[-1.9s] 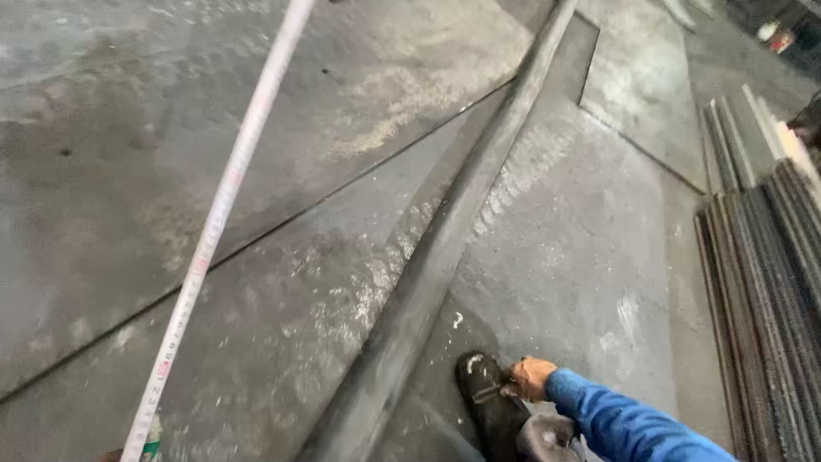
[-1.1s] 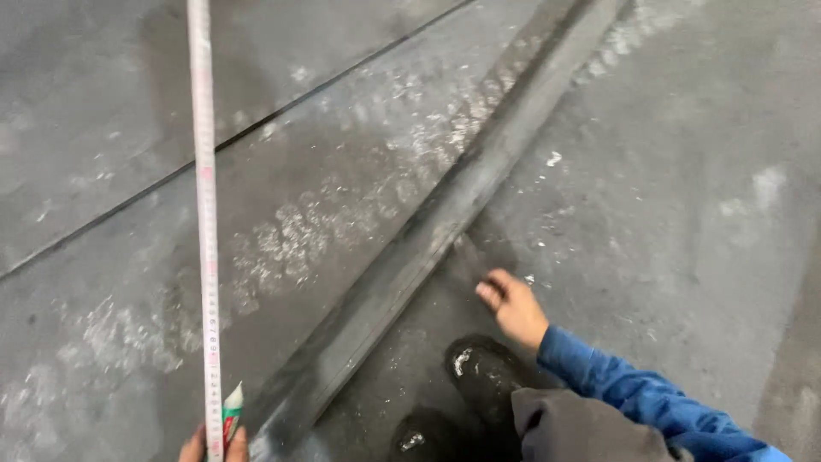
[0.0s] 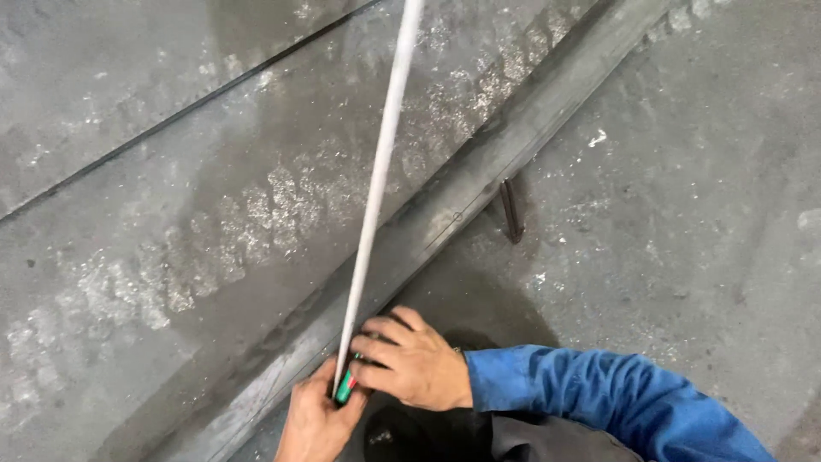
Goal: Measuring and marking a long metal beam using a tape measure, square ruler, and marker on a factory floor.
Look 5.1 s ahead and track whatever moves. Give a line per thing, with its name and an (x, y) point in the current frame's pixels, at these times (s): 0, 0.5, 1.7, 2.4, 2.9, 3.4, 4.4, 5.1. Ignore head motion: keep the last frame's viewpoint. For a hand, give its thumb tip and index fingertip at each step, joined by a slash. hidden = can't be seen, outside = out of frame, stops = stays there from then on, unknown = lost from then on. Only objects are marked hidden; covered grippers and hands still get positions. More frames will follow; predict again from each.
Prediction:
white measuring tape: (377, 193) (292, 211) (335, 303) (352, 303) (358, 299) (332, 327) stops
green paint marker: (346, 384) (461, 277) (464, 169) (487, 167) (518, 146) (477, 180) (476, 185) (477, 188)
left hand: (358, 392)/(356, 369) (246, 418)/(244, 391) (197, 448)/(194, 439) (207, 440)/(204, 431) (205, 449)/(199, 439) outside outside outside
right hand: (367, 379)/(358, 368) (465, 291)/(453, 273) (466, 172)/(455, 167) (486, 177)/(481, 166) (508, 157)/(498, 143) (475, 186)/(466, 175) (473, 189)/(468, 181) (472, 189)/(468, 181)

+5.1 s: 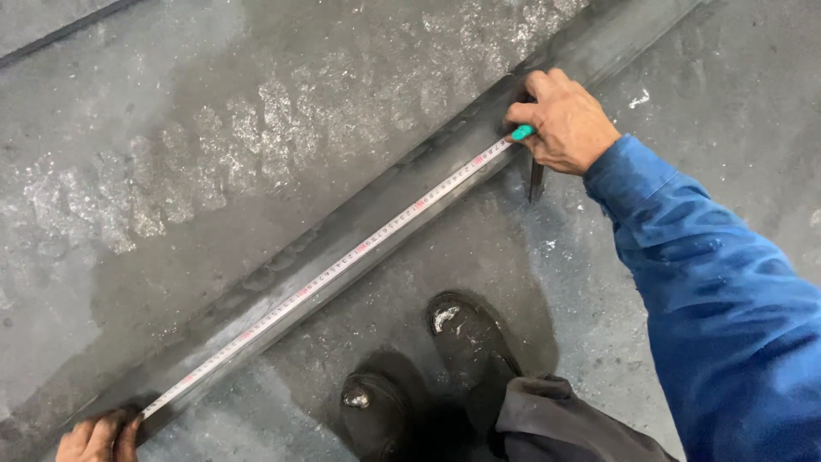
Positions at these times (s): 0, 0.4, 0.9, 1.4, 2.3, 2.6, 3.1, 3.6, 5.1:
white measuring tape: (327, 276) (303, 301) (301, 313) (274, 333) (243, 356) (245, 355) (250, 349) (268, 333) (182, 401)
green paint marker: (521, 133) (532, 132) (557, 122) (407, 249) (307, 316) (307, 317) (306, 319) (334, 290) (372, 221)
left hand: (131, 419)/(123, 412) (176, 408)/(162, 393) (183, 403)/(175, 401) (180, 405)/(174, 401) (182, 404)/(173, 408) (184, 402)/(174, 407) (184, 403)/(174, 407) (191, 396)/(181, 402) outside
right hand: (514, 134)/(512, 123) (524, 133)/(519, 124) (539, 129)/(537, 116) (404, 254)/(395, 239) (298, 326)/(298, 314) (298, 328)/(299, 315) (296, 329)/(297, 317) (330, 307)/(312, 298) (383, 242)/(373, 234)

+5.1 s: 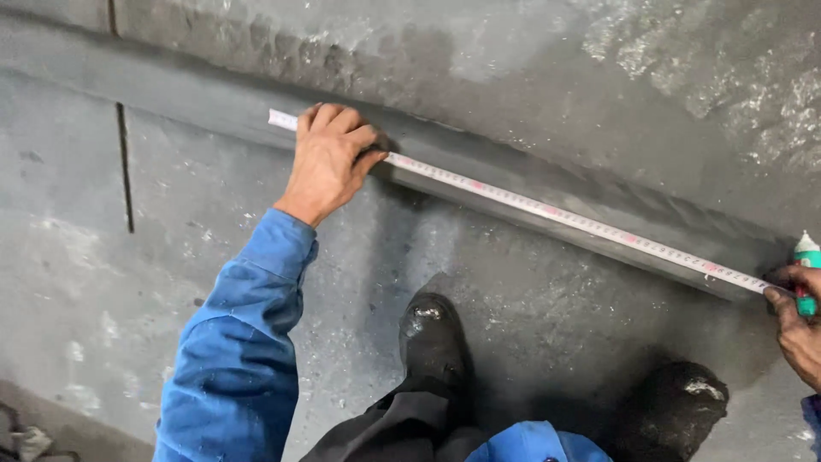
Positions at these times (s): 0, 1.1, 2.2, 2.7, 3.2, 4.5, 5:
white measuring tape: (526, 204) (487, 204) (453, 192) (445, 190) (423, 187) (344, 139) (346, 137)
green paint marker: (807, 269) (541, 233) (485, 207) (484, 207) (367, 125) (226, 106) (231, 107)
left hand: (380, 155)/(376, 146) (408, 174)/(408, 161) (402, 173)/(404, 160) (401, 174)/(400, 161) (380, 165)/(392, 160) (375, 175)/(386, 167) (393, 193)/(393, 191)
right hand: (778, 289)/(783, 276) (520, 249)/(529, 218) (471, 211)/(481, 200) (469, 211)/(478, 200) (358, 137)/(365, 118) (231, 124)/(232, 118) (236, 126)/(235, 117)

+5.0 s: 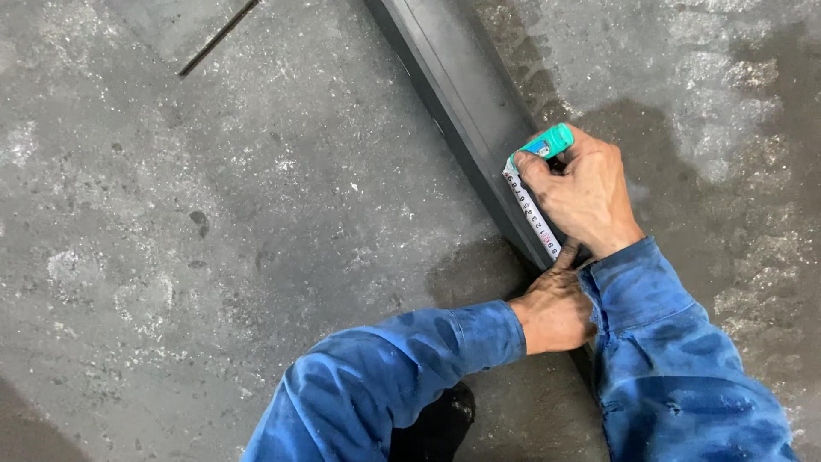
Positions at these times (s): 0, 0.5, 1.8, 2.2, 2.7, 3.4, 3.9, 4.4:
white measuring tape: (535, 216) (536, 215) outside (770, 447) stops
green paint marker: (541, 146) (542, 149) (570, 415) hidden hidden outside outside outside
left hand: (584, 329)/(577, 323) (600, 312)/(609, 300) (556, 415)/(552, 391) unknown
right hand: (525, 164)/(530, 154) (526, 166)/(531, 153) outside/(588, 427) outside outside outside outside outside

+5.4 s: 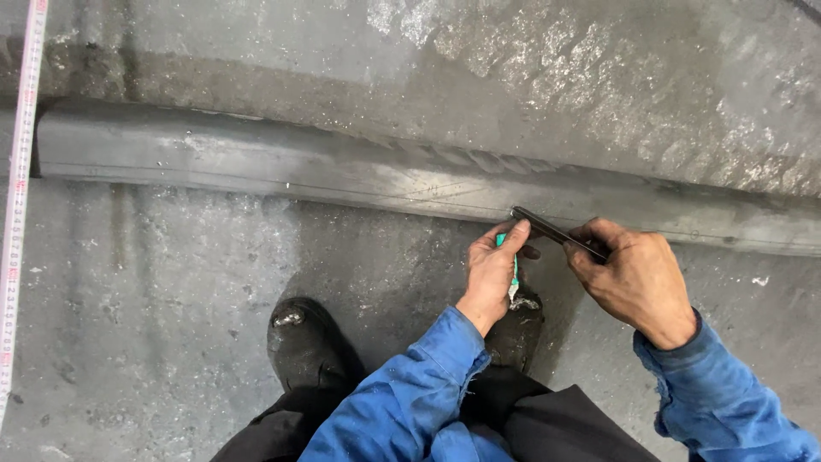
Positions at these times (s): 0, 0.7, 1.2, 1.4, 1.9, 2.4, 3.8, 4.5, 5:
green paint marker: (511, 267) (503, 268) (504, 268) (509, 268) (498, 272) (491, 273) (308, 234) (297, 236) (300, 235)
dark metal dividers: (559, 234) (524, 217) (522, 212) (526, 222) (512, 231) (493, 219) (263, 193) (252, 194) (232, 197)
left hand: (523, 231)/(527, 227) (521, 234)/(522, 234) (513, 221)/(518, 226) (513, 218)/(521, 228) (508, 221)/(511, 233) (494, 223)/(506, 231) (274, 195)/(286, 201) (263, 193)/(277, 199) (267, 195)/(280, 198)
right hand: (580, 257)/(580, 246) (557, 232)/(542, 218) (552, 222)/(556, 216) (553, 227)/(556, 231) (560, 271)/(536, 241) (517, 233)/(523, 236) (299, 203)/(294, 189) (287, 202)/(284, 186) (268, 202)/(264, 192)

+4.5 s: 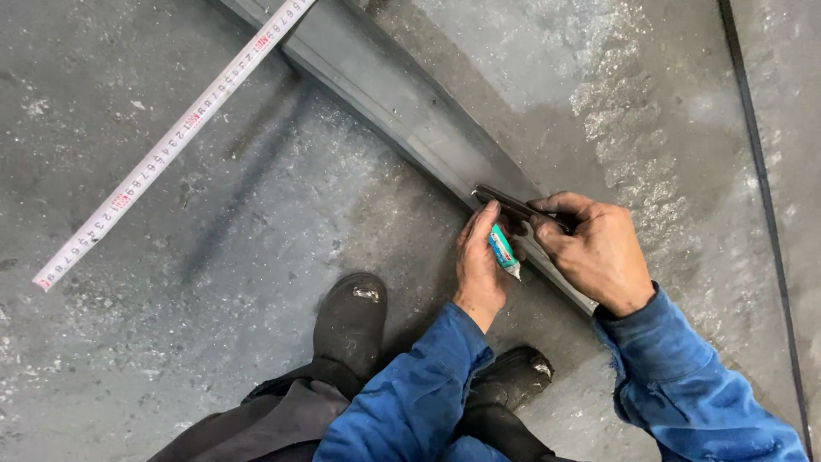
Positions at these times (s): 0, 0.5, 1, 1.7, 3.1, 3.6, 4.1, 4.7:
green paint marker: (503, 252) (502, 250) (496, 251) (491, 242) (560, 260) (501, 190) (239, 110) outside
dark metal dividers: (520, 208) (517, 205) (493, 194) (497, 186) (549, 163) (533, 129) outside outside
left hand: (496, 201)/(500, 211) (494, 203)/(499, 211) (488, 209)/(500, 202) (479, 192)/(492, 201) (538, 221)/(567, 221) (466, 130)/(492, 136) (150, 25)/(187, 34) outside
right hand: (544, 231)/(539, 214) (542, 227)/(534, 213) (527, 217)/(516, 209) (520, 190)/(517, 189) (579, 179)/(569, 171) (573, 146)/(567, 129) outside outside

